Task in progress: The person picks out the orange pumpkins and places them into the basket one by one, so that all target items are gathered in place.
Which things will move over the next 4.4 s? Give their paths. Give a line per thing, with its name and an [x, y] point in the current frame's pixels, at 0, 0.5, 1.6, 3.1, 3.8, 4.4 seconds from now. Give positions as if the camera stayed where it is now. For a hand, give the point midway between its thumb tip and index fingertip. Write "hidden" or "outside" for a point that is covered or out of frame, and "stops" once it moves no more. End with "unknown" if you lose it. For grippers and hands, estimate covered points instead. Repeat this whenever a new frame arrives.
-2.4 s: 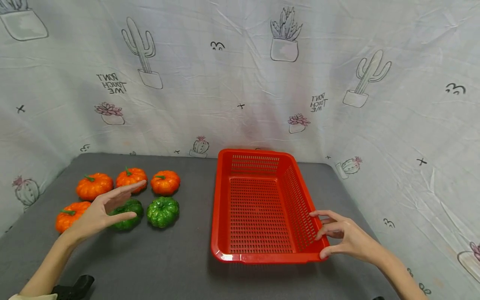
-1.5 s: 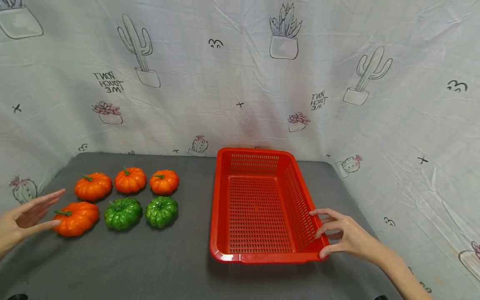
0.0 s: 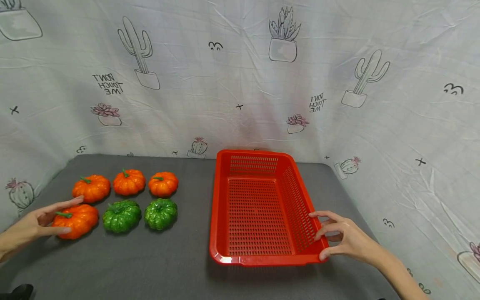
orange toy pumpkin: [76, 222] [78, 222] [81, 222] [123, 198] [194, 179] [236, 170]
left hand: [73, 213] [81, 215] [87, 214] [129, 189] [199, 173] [242, 163]

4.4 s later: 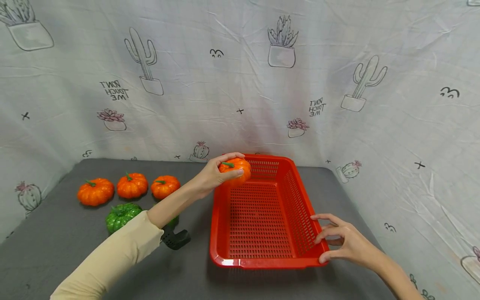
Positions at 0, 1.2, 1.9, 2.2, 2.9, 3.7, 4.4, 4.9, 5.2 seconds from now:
orange toy pumpkin: [235, 172] [279, 162] [277, 166] [276, 171] [272, 175] [271, 184] stops
left hand: [241, 166] [286, 158] [283, 164] [281, 168] [278, 171] [276, 181] [276, 184] [278, 186] [280, 185]

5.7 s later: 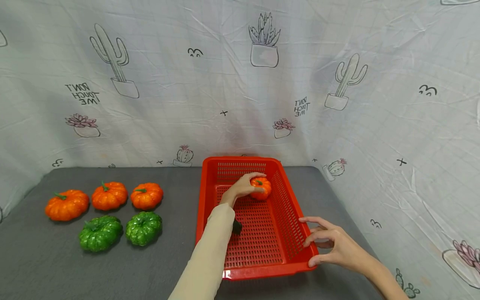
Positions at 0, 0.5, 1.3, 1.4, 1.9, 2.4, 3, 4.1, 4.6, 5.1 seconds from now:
left hand: [264, 184] [262, 184] [261, 182] [262, 181] [268, 157] [252, 135] [210, 158] [64, 199] [42, 202] [52, 201]

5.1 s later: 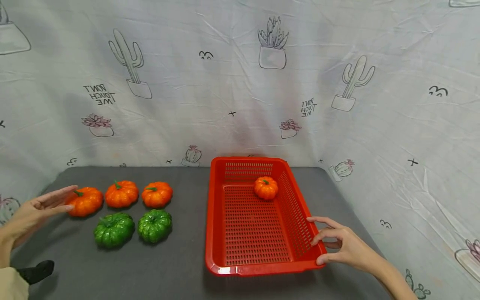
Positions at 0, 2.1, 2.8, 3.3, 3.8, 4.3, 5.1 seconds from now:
orange toy pumpkin: [84, 202] [89, 199] [89, 201] [87, 198] [85, 195] [76, 189] [95, 195]
left hand: [70, 196] [93, 187] [96, 192] unknown

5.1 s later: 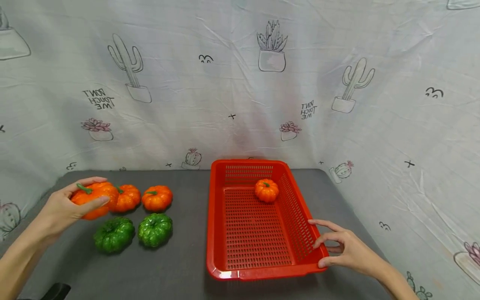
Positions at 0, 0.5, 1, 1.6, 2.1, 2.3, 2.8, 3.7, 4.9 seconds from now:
orange toy pumpkin: [95, 200] [146, 195] [218, 191] [253, 199] [265, 208] [267, 208] [274, 218] [271, 223] [272, 224]
left hand: [103, 190] [153, 185] [224, 187] [260, 196] [273, 207] [276, 210] [279, 218] [276, 223] [273, 224]

